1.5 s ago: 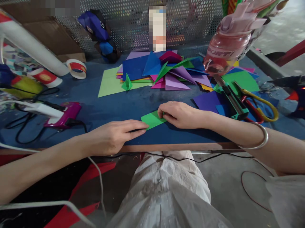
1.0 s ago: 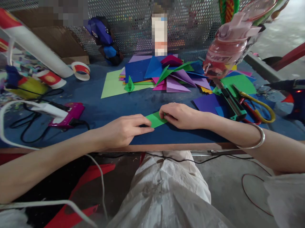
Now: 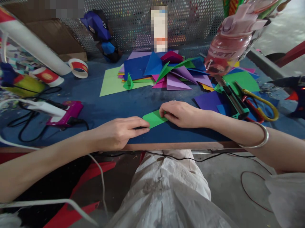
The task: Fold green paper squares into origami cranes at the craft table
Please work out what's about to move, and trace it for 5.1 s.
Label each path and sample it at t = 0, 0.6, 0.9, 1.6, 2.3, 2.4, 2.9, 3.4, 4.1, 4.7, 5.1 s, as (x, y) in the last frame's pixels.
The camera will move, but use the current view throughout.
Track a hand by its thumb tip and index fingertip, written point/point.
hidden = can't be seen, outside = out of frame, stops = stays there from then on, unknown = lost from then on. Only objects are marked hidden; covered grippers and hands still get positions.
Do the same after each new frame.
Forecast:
green origami paper square: (154, 118) (155, 119) (155, 119) (155, 115) (159, 108) (159, 108) (156, 100) (153, 97) (156, 98) stops
left hand: (133, 131)/(151, 134) (128, 132)/(149, 135) (136, 103)/(150, 105) (158, 102)/(166, 98) (160, 115)/(165, 90) (161, 116)/(166, 90) (150, 104)/(155, 92) (149, 99)/(153, 90) (151, 97)/(158, 99) (157, 101)/(159, 99) (158, 102)/(160, 99)
right hand: (167, 115)/(163, 118) (167, 115)/(163, 118) (165, 115)/(159, 114) (162, 109)/(160, 110) (155, 108)/(163, 87) (154, 109)/(162, 88) (170, 98)/(163, 81) (167, 108)/(156, 102) (164, 99)/(171, 91) (160, 96)/(166, 97) (159, 95)/(169, 102)

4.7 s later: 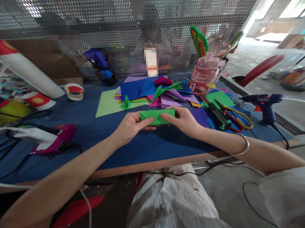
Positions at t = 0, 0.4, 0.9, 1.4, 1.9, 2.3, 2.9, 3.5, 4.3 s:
green origami paper square: (157, 117) (157, 118) (157, 119) (157, 122) (159, 131) (162, 129) (158, 131) (160, 130) (161, 130)
left hand: (158, 120)/(158, 117) (158, 120)/(158, 117) (158, 120)/(158, 119) (159, 123)/(157, 123) (155, 128)/(150, 133) (152, 134)/(159, 135) (146, 139)/(162, 139) (145, 141)/(160, 142) (145, 141)/(159, 142)
right hand: (159, 115)/(164, 115) (160, 115)/(167, 119) (160, 115)/(167, 119) (159, 118)/(166, 121) (161, 127)/(163, 128) (162, 128)/(162, 127) (162, 128)/(162, 125) (166, 134)/(166, 127) (173, 126)/(167, 122)

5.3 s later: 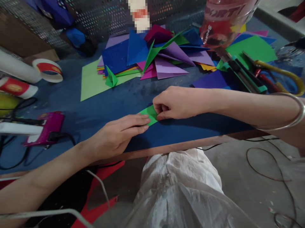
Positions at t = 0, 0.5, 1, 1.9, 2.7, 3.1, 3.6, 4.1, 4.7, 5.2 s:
green origami paper square: (151, 115) (148, 116) (150, 116) (151, 114) (157, 110) (150, 114) (151, 115) (149, 116) (145, 120) (142, 103)
left hand: (132, 130)/(151, 131) (125, 136)/(144, 132) (134, 126)/(149, 119) (146, 138)/(156, 124) (144, 137)/(157, 124) (143, 138)/(155, 125) (130, 149)/(142, 133) (144, 85)/(148, 82) (145, 113)/(160, 89) (144, 107)/(149, 97)
right hand: (159, 117)/(159, 116) (159, 117)/(160, 117) (159, 117)/(159, 116) (163, 115)/(165, 115) (174, 98)/(179, 98) (158, 115)/(160, 116) (158, 115)/(151, 106) (154, 116)/(142, 108) (154, 119)/(139, 112) (158, 108)/(160, 117)

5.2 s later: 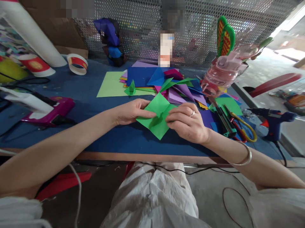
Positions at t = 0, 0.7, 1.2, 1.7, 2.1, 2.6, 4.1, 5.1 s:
green origami paper square: (159, 116) (158, 106) (159, 104) (161, 118) stops
left hand: (160, 119)/(163, 113) (160, 116)/(160, 106) (159, 116)/(160, 107) (149, 129)/(160, 132) (143, 132)/(160, 134) (144, 133)/(156, 135) (151, 141)/(160, 132) (147, 136)/(158, 134)
right hand: (170, 123)/(168, 129) (164, 125)/(159, 123) (164, 121)/(161, 120) (165, 134)/(163, 134) (162, 127)/(165, 130) (161, 124)/(167, 128) (163, 123)/(163, 119) (170, 122)/(166, 117)

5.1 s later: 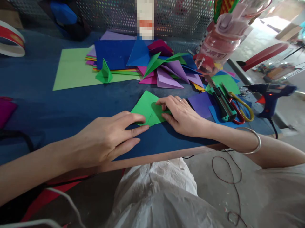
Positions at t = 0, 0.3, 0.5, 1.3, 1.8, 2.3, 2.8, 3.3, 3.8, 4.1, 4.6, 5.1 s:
green origami paper square: (149, 110) (150, 109) (148, 109) (153, 117) (153, 117) (152, 117) (152, 115) (151, 115) (150, 117) (148, 117) (145, 116) (144, 117)
left hand: (137, 137)/(150, 130) (137, 135)/(150, 127) (130, 116)/(145, 113) (148, 127)/(145, 130) (149, 123)/(142, 123) (146, 121)/(142, 124) (146, 120)/(141, 124) (146, 121)/(142, 122) (147, 124)/(140, 125) (147, 128)/(142, 127) (144, 133)/(146, 136) (139, 149)/(154, 138)
right hand: (163, 113)/(158, 106) (167, 112)/(157, 109) (169, 115)/(152, 119) (167, 136)/(153, 139) (166, 140)/(154, 140) (166, 139)/(154, 140) (166, 138)/(151, 136) (163, 140)/(149, 138) (166, 126)/(151, 129) (153, 120)/(153, 119) (152, 121)/(154, 121) (150, 119)/(154, 121)

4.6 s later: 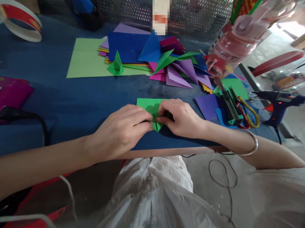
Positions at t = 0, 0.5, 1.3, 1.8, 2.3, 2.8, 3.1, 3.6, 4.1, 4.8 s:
left hand: (151, 128)/(151, 131) (144, 142)/(160, 133) (151, 143)/(160, 130) (151, 143)/(160, 131) (149, 144)/(160, 131) (148, 148)/(156, 129) (146, 143)/(150, 126) (145, 134)/(140, 122) (148, 142)/(149, 126) (158, 157)/(154, 129)
right hand: (159, 117)/(161, 118) (156, 116)/(160, 118) (156, 116)/(160, 118) (161, 113)/(165, 106) (169, 114)/(157, 116) (167, 122)/(155, 124) stops

